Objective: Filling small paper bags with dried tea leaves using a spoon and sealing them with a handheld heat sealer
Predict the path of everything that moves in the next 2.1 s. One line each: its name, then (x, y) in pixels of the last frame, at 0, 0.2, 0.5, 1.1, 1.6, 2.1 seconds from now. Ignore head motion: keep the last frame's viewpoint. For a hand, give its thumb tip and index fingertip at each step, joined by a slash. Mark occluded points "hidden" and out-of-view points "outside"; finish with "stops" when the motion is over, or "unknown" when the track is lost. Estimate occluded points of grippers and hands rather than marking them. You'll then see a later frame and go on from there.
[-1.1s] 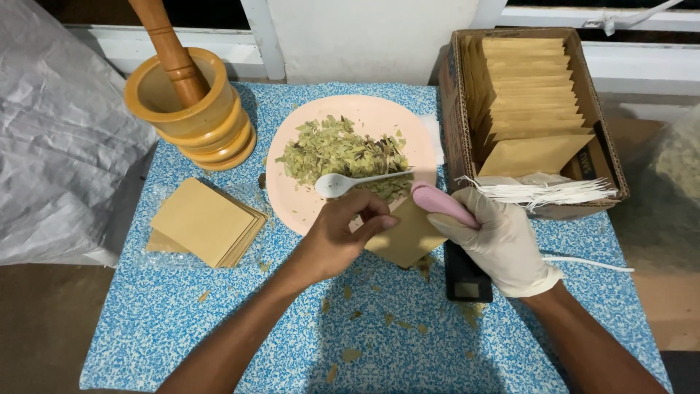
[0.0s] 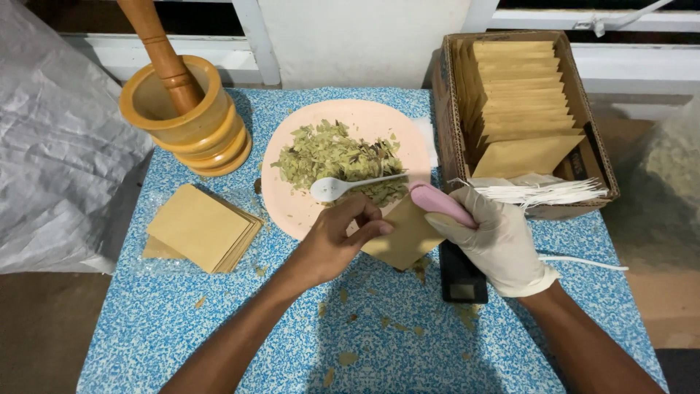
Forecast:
pink handheld heat sealer: (441, 205) (441, 206) (442, 205) (447, 202) (427, 216) (430, 214)
right hand: (429, 223)/(439, 212) (426, 221)/(436, 212) (426, 220)/(436, 212) (424, 216)/(434, 206) (404, 224)/(413, 223) (407, 226)/(417, 223)

